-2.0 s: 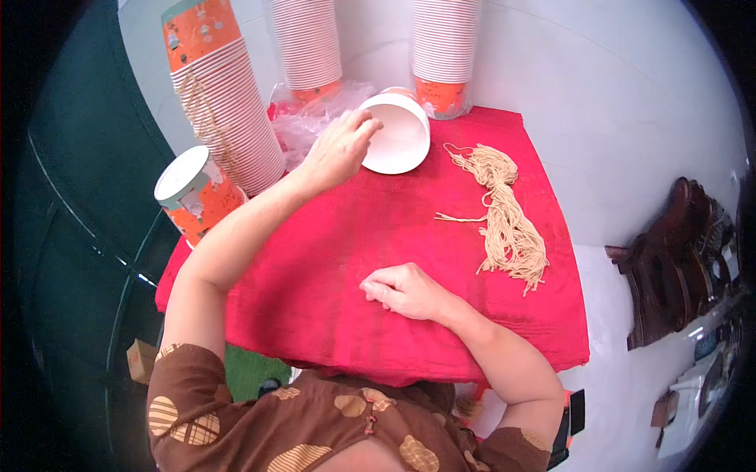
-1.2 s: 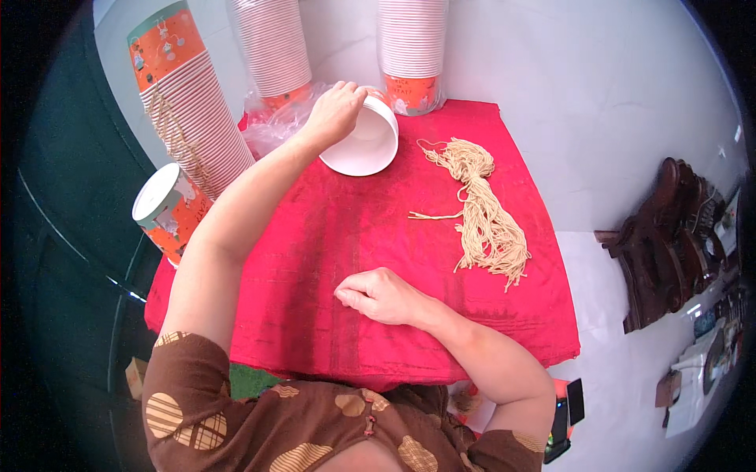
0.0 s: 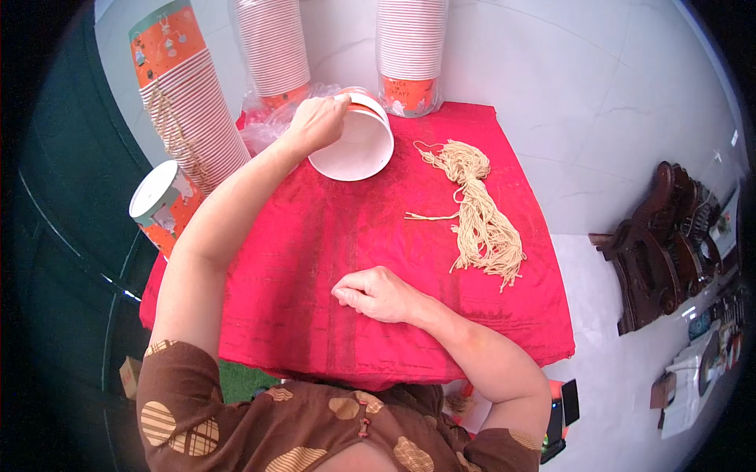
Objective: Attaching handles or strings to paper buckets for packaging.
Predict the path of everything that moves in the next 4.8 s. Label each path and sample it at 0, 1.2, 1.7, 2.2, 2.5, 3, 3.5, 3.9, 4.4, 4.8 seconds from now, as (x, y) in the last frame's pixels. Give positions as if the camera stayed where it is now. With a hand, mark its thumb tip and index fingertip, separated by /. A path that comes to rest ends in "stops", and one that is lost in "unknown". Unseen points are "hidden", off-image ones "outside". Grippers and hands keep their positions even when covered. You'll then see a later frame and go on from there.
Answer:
orange paper bucket: (351, 140) (316, 185) (351, 202) stops
red tablecloth: (361, 240) (361, 240) (361, 240) (361, 240) (361, 240) (416, 270) (414, 267) (418, 268) stops
left hand: (337, 115)/(339, 108) (285, 216)/(292, 203) (286, 250)/(288, 257) (389, 344)/(383, 329) (466, 391)/(479, 360) (504, 344)/(494, 340) (502, 314)/(493, 329) (508, 306)/(504, 320) stops
right hand: (338, 293)/(338, 295) (339, 294)/(337, 294) (416, 300)/(409, 289) (521, 373)/(515, 394) (524, 363)/(513, 380) (537, 353)/(525, 360) (544, 353)/(545, 348) (536, 347)/(540, 345) (531, 344)/(543, 343) (527, 336)/(542, 336)

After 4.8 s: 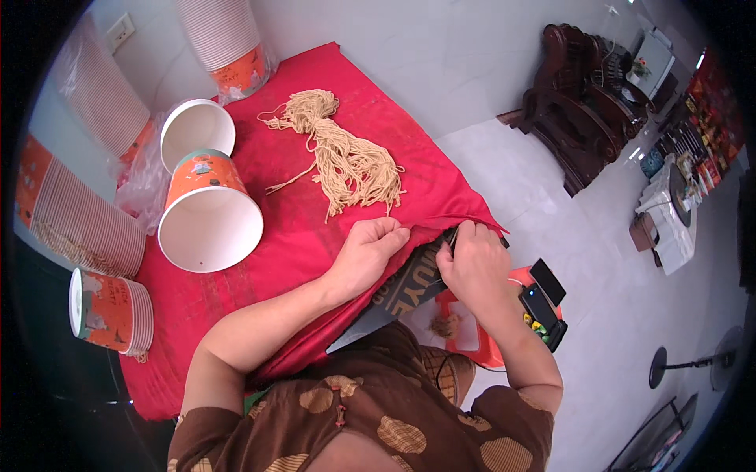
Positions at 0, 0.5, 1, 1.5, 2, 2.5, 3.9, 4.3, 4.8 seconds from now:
orange paper bucket: (210, 211) (210, 211) (210, 211) (210, 211) (210, 211) (210, 211) (177, 206) (193, 223) (189, 223)
thin metal needle tool: (455, 237) (464, 246) (464, 253) hidden hidden hidden hidden hidden hidden
red tablecloth: (299, 236) (299, 235) (298, 231) (274, 251) stops
left hand: (406, 230)/(408, 245) (410, 231)/(410, 250) (416, 239)/(415, 255) (438, 313)/(432, 306) (434, 348)/(433, 334) (433, 349)/(431, 331) (143, 245)/(158, 236) (138, 242)/(144, 237) (171, 275)/(174, 265)
right hand: (449, 247)/(466, 241) (465, 258)/(477, 250) (476, 266)/(483, 264) (436, 382)/(421, 378) outside/(405, 467) outside/(410, 456) outside outside outside

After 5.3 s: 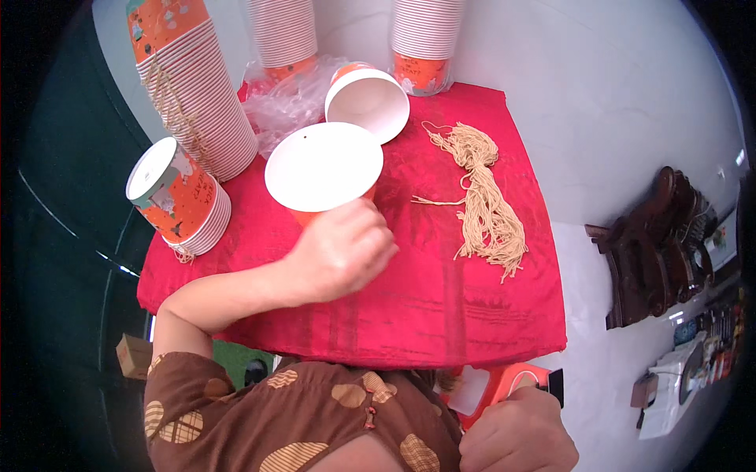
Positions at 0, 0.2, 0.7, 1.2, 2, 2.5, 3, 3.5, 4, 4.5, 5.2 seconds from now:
red tablecloth: (402, 230) (402, 230) (402, 230) (402, 230) (402, 230) (402, 230) (429, 260) (407, 246) (381, 236) stops
left hand: (386, 248)/(382, 236) (406, 243)/(400, 234) (407, 206)/(405, 201) (411, 210)/(404, 204) (458, 307)/(478, 279) (491, 357)/(503, 343) (521, 341)/(522, 335) (515, 354)/(515, 348) (465, 358)/(457, 346) (378, 255)/(365, 260) (376, 275)/(362, 276)
right hand: outside outside outside outside (539, 429)/(532, 425) (563, 391)/(560, 395) (517, 362)/(516, 371) (542, 350)/(540, 358) (501, 279)/(502, 274) (428, 205)/(429, 205) (425, 222)/(422, 218)

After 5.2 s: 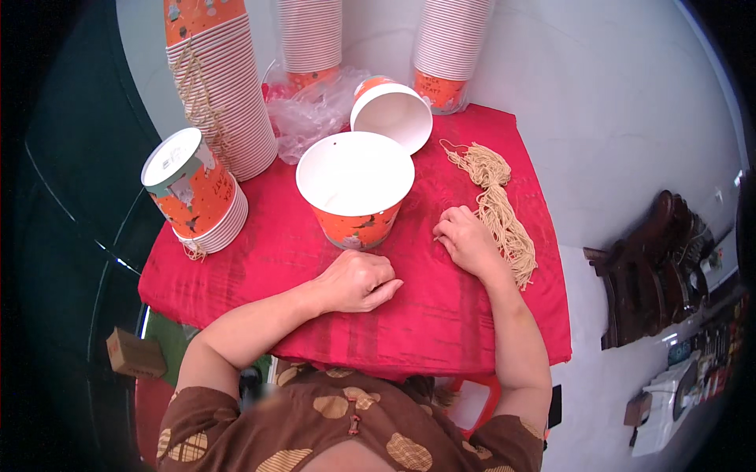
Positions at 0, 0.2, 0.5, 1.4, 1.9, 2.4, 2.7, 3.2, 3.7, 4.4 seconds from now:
orange paper bucket: (356, 189) (356, 189) (356, 189) (356, 189) (356, 189) (356, 189) (354, 186) (366, 187) (368, 187) (372, 190)
single tan string: hidden hidden hidden (452, 223) (448, 234) (448, 241) (448, 236) (453, 236) stops
left hand: (395, 284)/(382, 285) (394, 284)/(381, 284) (392, 280)/(377, 282) (387, 257)/(383, 276) (378, 258)/(375, 269) (350, 240)/(349, 217) (350, 229)/(347, 212) (359, 241)/(357, 230) (360, 244)/(360, 234) (363, 250)/(363, 239)
right hand: (442, 236)/(439, 232) (440, 237)/(441, 235) (434, 241)/(436, 241) (400, 268)/(392, 234) (398, 268)/(402, 260) (398, 271)/(401, 269) (402, 264)/(405, 263) (410, 257)/(415, 261) stops

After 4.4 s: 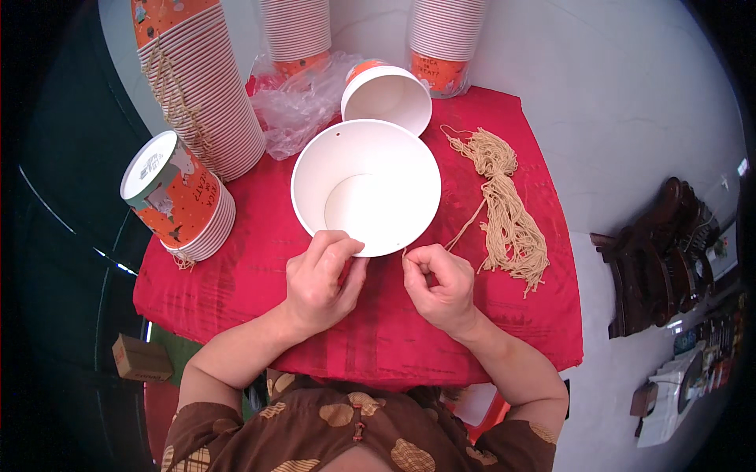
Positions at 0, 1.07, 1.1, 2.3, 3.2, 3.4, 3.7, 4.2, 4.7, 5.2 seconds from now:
orange paper bucket: (366, 188) (378, 185) (379, 186) (334, 217) (338, 216) (346, 213) stops
single tan string: (461, 235) (462, 228) (462, 229) (453, 240) (464, 231) (463, 236) (459, 241) (431, 274) (452, 245) (426, 294)
left hand: (358, 256)/(357, 246) (365, 264)/(372, 253) (367, 264)/(373, 252) (374, 265)/(370, 253) (376, 266)/(372, 268) (374, 268)/(370, 271) (377, 261)/(378, 272) (377, 261)/(377, 272) (388, 278)/(383, 274) (383, 275)/(381, 274)
right hand: (407, 263)/(414, 264) (419, 246)/(409, 262) (419, 245)/(410, 262) (392, 259)/(388, 265) (407, 247)/(417, 248) (407, 252)/(417, 254) (402, 258)/(415, 263) (373, 314)/(379, 311) (396, 272)/(388, 271) (375, 345)/(361, 336)

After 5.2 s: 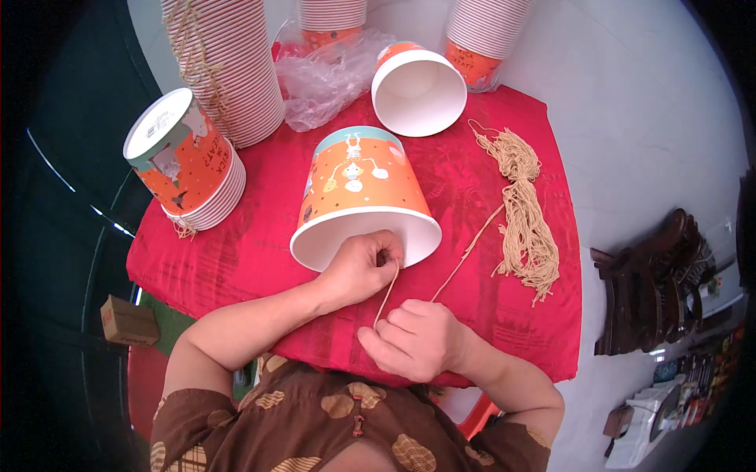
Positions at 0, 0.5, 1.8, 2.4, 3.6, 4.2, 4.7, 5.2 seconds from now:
single tan string: (438, 291) (400, 310) stops
left hand: (394, 265)/(392, 264) (390, 265)/(390, 259) (392, 258)/(391, 256) (390, 265)/(392, 259) (395, 253)/(389, 243) (387, 251)/(384, 248) (390, 256)/(388, 259) (394, 250)/(389, 252)
right hand: (381, 339)/(370, 329) (418, 259)/(417, 244) (406, 266)/(408, 262) (410, 256)/(408, 249) (414, 249)/(407, 236) (412, 267)/(415, 263) (417, 274)/(416, 267) (413, 266)/(413, 259)

